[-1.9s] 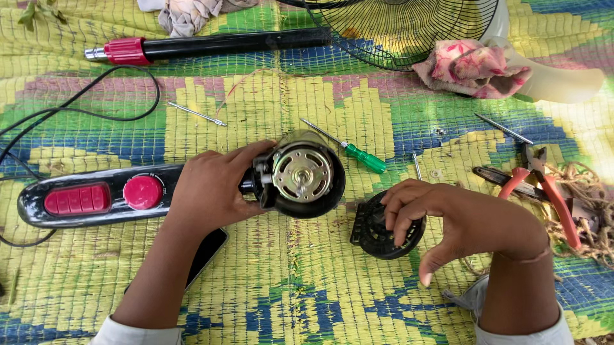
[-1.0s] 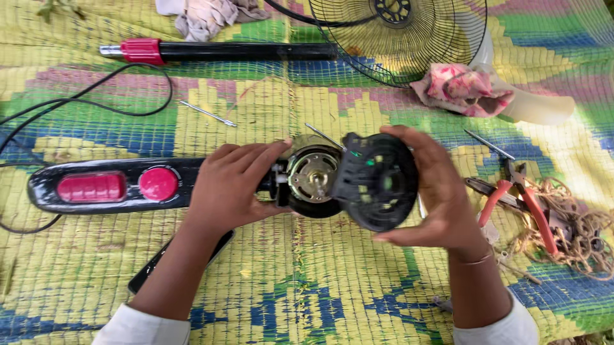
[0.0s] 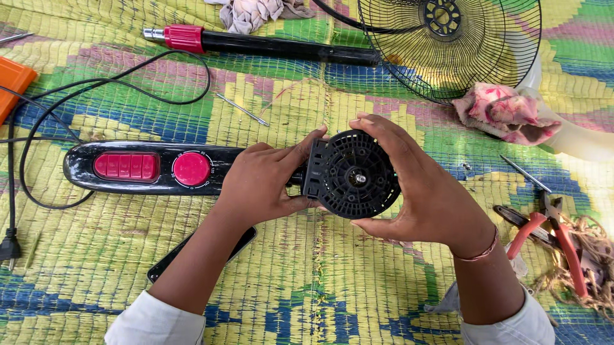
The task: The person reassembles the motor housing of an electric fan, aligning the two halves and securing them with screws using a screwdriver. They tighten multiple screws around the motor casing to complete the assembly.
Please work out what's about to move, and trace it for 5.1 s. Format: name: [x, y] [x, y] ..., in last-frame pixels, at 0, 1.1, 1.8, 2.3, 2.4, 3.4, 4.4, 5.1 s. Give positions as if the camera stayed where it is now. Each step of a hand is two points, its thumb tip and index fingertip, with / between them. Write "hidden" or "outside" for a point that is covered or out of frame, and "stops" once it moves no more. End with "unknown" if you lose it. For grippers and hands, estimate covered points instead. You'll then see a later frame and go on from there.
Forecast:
left hand: [320, 211]/[321, 124] [314, 205]/[314, 131] [317, 203]/[315, 130] [319, 203]/[316, 131] [319, 204]/[316, 131] [320, 220]/[315, 139] [310, 207]/[320, 140] [306, 207]/[317, 137]
right hand: [355, 226]/[361, 125] [358, 226]/[349, 134] [353, 223]/[350, 131] [354, 223]/[353, 128] [354, 225]/[354, 131] [357, 226]/[355, 129] [358, 228]/[343, 161] [346, 226]/[353, 137]

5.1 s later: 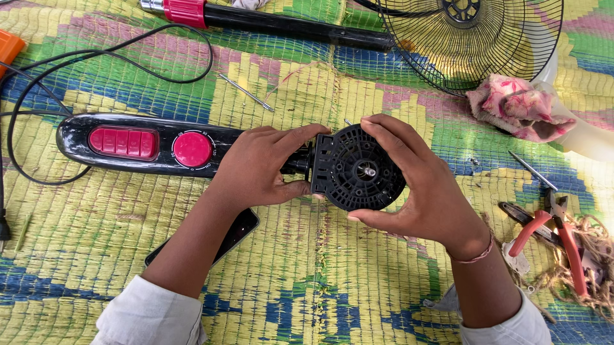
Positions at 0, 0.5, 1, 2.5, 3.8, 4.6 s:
round black vented motor cover: [359, 169] [360, 167] [361, 164] [352, 185] [361, 178] [348, 148]
black fan body with motor and pink controls: [217, 152] [219, 153] [223, 155] [224, 147] [241, 153] [239, 146]
left hand: [310, 197]/[325, 125] [325, 207]/[325, 127] [326, 196]/[325, 127] [342, 162]/[339, 141] [358, 223]/[351, 117] [348, 206]/[357, 129]
right hand: [352, 218]/[365, 126] [349, 217]/[367, 120] [347, 212]/[394, 123] [334, 231]/[380, 142] [342, 229]/[389, 137] [351, 196]/[380, 140]

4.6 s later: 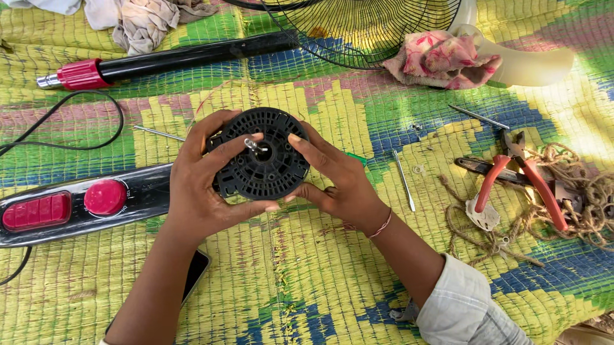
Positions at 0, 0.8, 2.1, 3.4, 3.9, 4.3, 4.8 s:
round black vented motor cover: [261, 155] [265, 146] [268, 146] [282, 136] [285, 135] [272, 143] [276, 144]
black fan body with motor and pink controls: [142, 193] [143, 186] [122, 187] [167, 173] [173, 174] stops
left hand: [279, 210]/[257, 137] [261, 198]/[235, 111] [232, 187]/[230, 124] [253, 160]/[245, 134] [262, 151]/[245, 122] [254, 163]/[241, 123] [254, 160]/[247, 124]
right hand: [288, 197]/[288, 138] [271, 199]/[305, 107] [267, 196]/[305, 106] [272, 185]/[291, 89] [276, 181]/[286, 91] [259, 181]/[276, 98] [260, 187]/[289, 96]

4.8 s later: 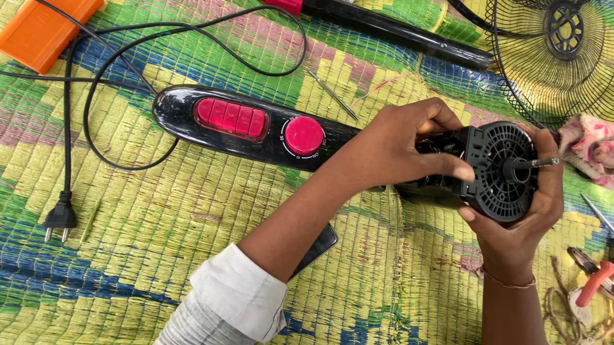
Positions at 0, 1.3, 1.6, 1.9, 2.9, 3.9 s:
left hand: [465, 175]/[453, 136] [422, 153]/[452, 146] [428, 141]/[445, 140] [432, 127]/[447, 115] [451, 139]/[447, 130] [450, 149]/[451, 128]
right hand: [460, 204]/[535, 134] [460, 211]/[527, 136] [459, 211]/[526, 134] [459, 211]/[532, 137] [467, 223]/[553, 143] [465, 217]/[540, 143]

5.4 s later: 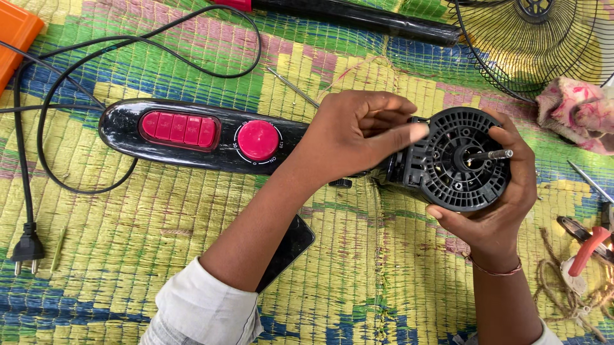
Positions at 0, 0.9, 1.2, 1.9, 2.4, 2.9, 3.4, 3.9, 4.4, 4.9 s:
round black vented motor cover: [460, 159] [462, 155] [461, 155] [440, 165] [438, 177] [456, 146] [446, 133] [441, 128] [453, 123] [453, 126]
black fan body with motor and pink controls: [289, 144] [293, 143] [296, 142] [300, 149] [292, 148] [299, 139] [290, 137] [286, 137] [295, 129] [295, 134]
left hand: [421, 131]/[415, 111] [404, 188]/[429, 112] [402, 189]/[424, 109] [407, 190]/[431, 122] [403, 193]/[424, 138] [418, 142]/[427, 92] [405, 131]/[412, 92] [385, 141]/[405, 93] [396, 142]/[416, 88] [398, 141]/[418, 96]
right hand: [431, 205]/[491, 134] [439, 208]/[485, 138] [460, 204]/[489, 133] [431, 193]/[450, 135] [413, 204]/[465, 130] [406, 178]/[475, 153] [387, 152]/[398, 147] [392, 146]/[400, 141] [408, 148]/[436, 149] [406, 152]/[422, 153]

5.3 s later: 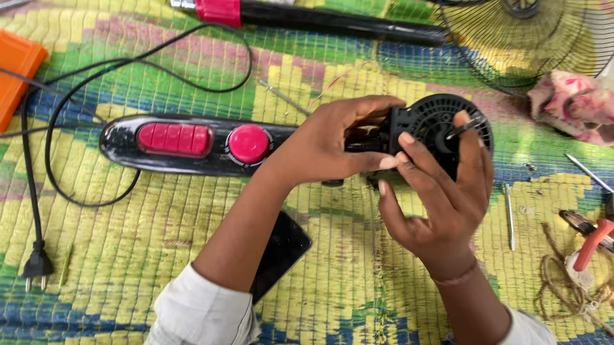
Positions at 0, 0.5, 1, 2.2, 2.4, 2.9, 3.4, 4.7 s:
round black vented motor cover: [443, 134] [423, 167] [413, 165] [413, 174] [416, 181] [413, 196] [411, 199] [404, 206]
black fan body with motor and pink controls: [276, 147] [270, 157] [272, 158] [277, 164] [281, 169] [286, 175] [287, 183] [276, 184]
left hand: [391, 165]/[399, 104] [382, 178]/[385, 131] [382, 174]/[388, 130] [393, 179]/[392, 136] [396, 188]/[393, 137] [397, 213]/[408, 153] [416, 222]/[434, 157] [401, 187]/[410, 158]
right hand: [392, 181]/[403, 164] [417, 186]/[434, 147] [407, 181]/[432, 143] [434, 200]/[430, 150] [461, 190]/[434, 147] [443, 181]/[420, 156] [435, 184]/[413, 162] [437, 191]/[412, 164]

